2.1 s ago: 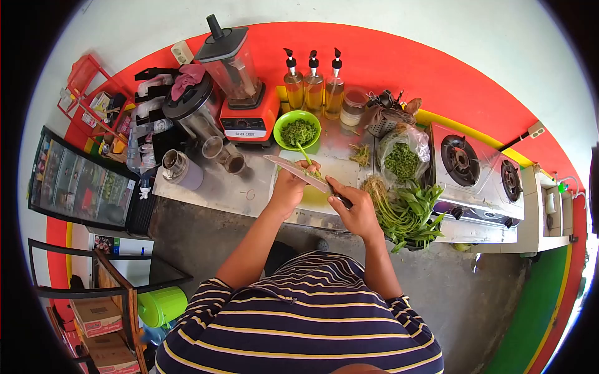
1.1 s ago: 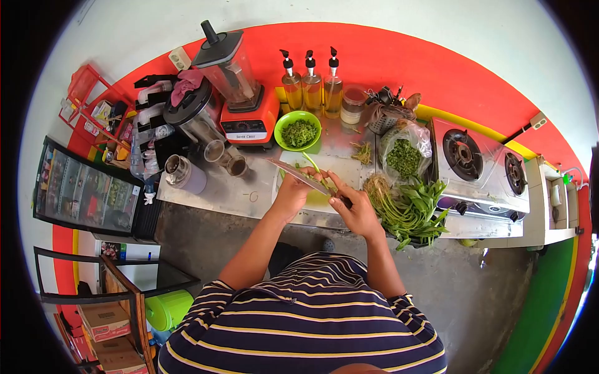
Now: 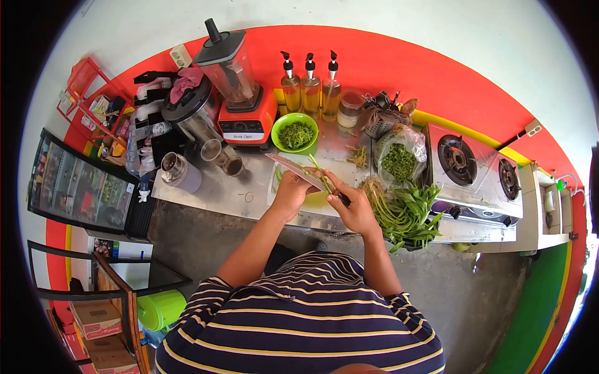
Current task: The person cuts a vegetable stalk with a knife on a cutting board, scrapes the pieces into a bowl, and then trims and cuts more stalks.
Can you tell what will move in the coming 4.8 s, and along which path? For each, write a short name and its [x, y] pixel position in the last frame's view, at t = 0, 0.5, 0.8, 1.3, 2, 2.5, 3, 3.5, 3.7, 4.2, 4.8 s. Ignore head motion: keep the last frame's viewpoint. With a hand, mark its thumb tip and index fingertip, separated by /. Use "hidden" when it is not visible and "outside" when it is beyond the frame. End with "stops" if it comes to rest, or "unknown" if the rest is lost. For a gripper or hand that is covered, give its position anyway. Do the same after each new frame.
kitchen knife with black handle: [308, 177] [309, 179] [308, 178] [308, 180] [310, 178] [316, 164] [306, 178] [307, 179] [307, 181] [306, 195] [341, 184]
green vegetable stalk: [320, 174] [318, 172] [319, 174] [319, 176] [323, 183] [332, 177] [325, 187] [323, 192] [318, 195] [317, 204] [297, 188]
left hand: [318, 171]/[323, 169] [314, 163]/[318, 164] [316, 167]/[320, 168] [315, 161]/[317, 161] [316, 164]/[316, 165] [324, 176]/[332, 176] [319, 182]/[325, 180] [318, 186]/[326, 185] [316, 187]/[324, 192] [316, 204]/[319, 207] [299, 191]/[298, 190]
right hand: [329, 195]/[329, 168] [330, 197]/[328, 171] [328, 197]/[328, 171] [328, 199]/[326, 176] [328, 197]/[328, 173] [331, 184]/[334, 162] [325, 196]/[324, 172] [327, 197]/[325, 176] [327, 197]/[326, 178] [326, 206]/[324, 188] [346, 202]/[352, 191]

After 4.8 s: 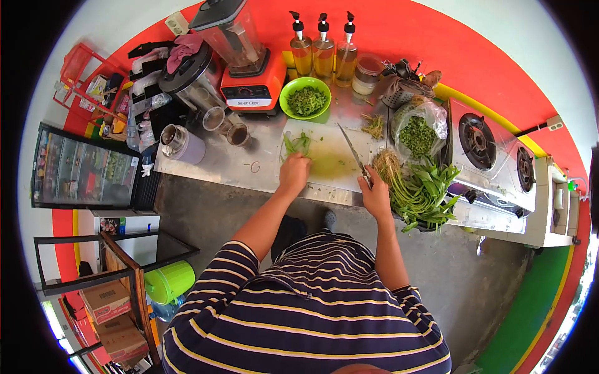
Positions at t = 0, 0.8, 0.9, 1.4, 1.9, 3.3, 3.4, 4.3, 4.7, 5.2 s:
kitchen knife with black handle: [356, 156] [344, 162] [341, 164] [340, 166] [338, 164] [336, 162] stops
green vegetable stalk: [307, 159] [329, 164] [331, 165] [332, 169] [330, 170] stops
left hand: [310, 162]/[308, 161] [322, 164]/[326, 159] [326, 166]/[330, 161] [327, 169]/[334, 164] [326, 169]/[332, 165] stops
right hand: [360, 177]/[367, 165] [344, 181]/[351, 188] [339, 182]/[347, 188] [332, 185]/[340, 190] [332, 183]/[341, 186] [330, 178]/[339, 181] stops

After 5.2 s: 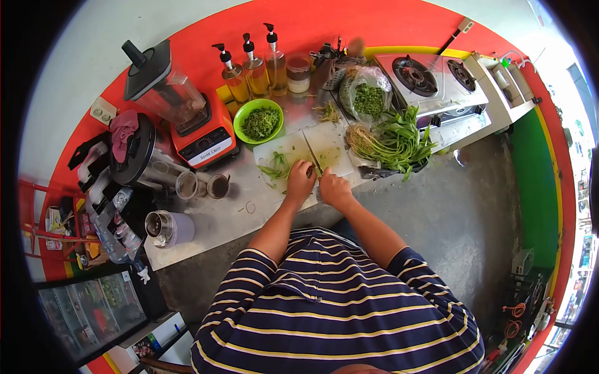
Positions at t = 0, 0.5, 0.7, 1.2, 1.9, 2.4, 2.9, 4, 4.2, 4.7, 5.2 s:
kitchen knife with black handle: [315, 159] [315, 160] [313, 158] [314, 164] [312, 165] [311, 167] [310, 167] stops
green vegetable stalk: [316, 171] [315, 172] [315, 173] [311, 172] [311, 172] [311, 174] [310, 175] [308, 177] stops
left hand: [314, 168]/[312, 164] [312, 170]/[311, 167] [313, 170]/[312, 167] [308, 174]/[308, 169] [308, 171]/[307, 167] [307, 173]/[307, 169] [307, 173]/[307, 169] [303, 176]/[304, 171] stops
right hand: [320, 177]/[329, 174] [320, 183]/[328, 181] [320, 177]/[328, 174] [318, 184]/[327, 182] [316, 184]/[325, 181] [319, 186]/[325, 182] [320, 188]/[325, 183] [320, 194]/[323, 189] [319, 190]/[322, 182] [318, 190]/[322, 181] [318, 193]/[323, 187]

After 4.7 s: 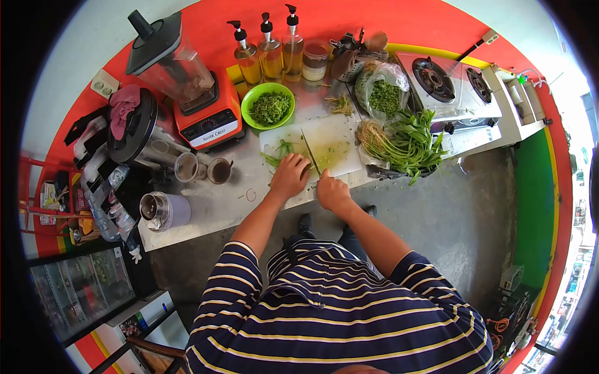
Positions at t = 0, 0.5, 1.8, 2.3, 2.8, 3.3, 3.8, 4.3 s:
kitchen knife with black handle: [313, 158] [313, 162] [311, 166] [310, 168] [308, 163] [309, 165] [317, 161] [332, 154]
left hand: [309, 168]/[309, 162] [308, 168]/[306, 164] [307, 169]/[307, 164] [307, 168]/[307, 165] [307, 169]/[306, 166] [306, 168]/[306, 165] [299, 161]/[297, 156] [299, 162]/[297, 157]
right hand: [323, 184]/[328, 175] [323, 187]/[329, 181] [322, 191]/[327, 185] [319, 190]/[324, 184] [319, 187]/[324, 182] [315, 188]/[324, 185] [325, 186]/[334, 183] [334, 177]/[342, 177]

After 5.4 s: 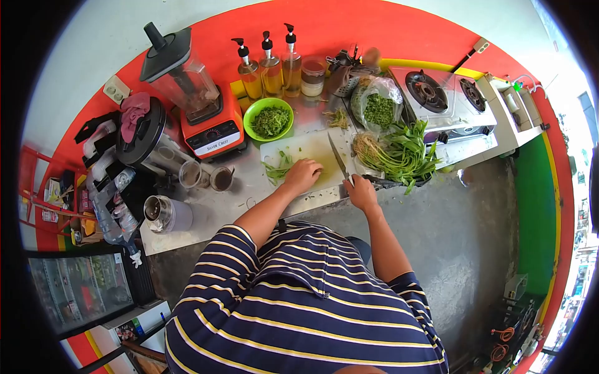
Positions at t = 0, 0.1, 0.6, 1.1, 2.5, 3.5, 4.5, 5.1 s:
kitchen knife with black handle: [341, 162] [341, 163] [325, 172] [323, 169] [317, 161] [314, 165] [312, 161] [311, 166]
left hand: [318, 171]/[320, 167] [317, 172]/[320, 167] [306, 185]/[311, 171] [305, 185]/[310, 169] [306, 186]/[310, 170] [307, 184]/[308, 170] [306, 175]/[308, 169] [305, 174]/[307, 169]
right hand: [345, 180]/[352, 180] [344, 180]/[352, 182] [330, 191]/[339, 191] [332, 191]/[336, 188] [326, 188]/[330, 181] [321, 195]/[325, 187] [320, 189]/[324, 181] [316, 195]/[320, 187]

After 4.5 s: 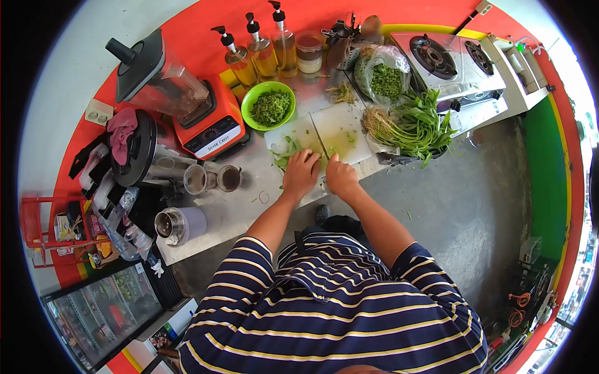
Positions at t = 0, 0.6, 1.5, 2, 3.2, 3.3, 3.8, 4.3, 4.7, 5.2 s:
kitchen knife with black handle: [322, 144] [321, 149] [319, 144] [319, 145] [319, 151] [317, 148] [339, 142] [335, 145] [341, 149] [352, 140]
left hand: [318, 161]/[319, 155] [317, 160]/[317, 154] [317, 159]/[317, 155] [316, 158]/[316, 155] [316, 157]/[315, 155] [317, 158]/[315, 156] [315, 162]/[313, 160] [313, 167]/[313, 163] [298, 161]/[297, 154] [296, 171]/[296, 166]
right hand: [334, 172]/[337, 164] [330, 180]/[334, 170] [329, 171]/[332, 161] [328, 174]/[332, 165] [327, 181]/[331, 170] [326, 179]/[331, 169] [349, 167]/[353, 162] [349, 171]/[352, 161] [355, 171]/[360, 162] [362, 159]/[367, 150]

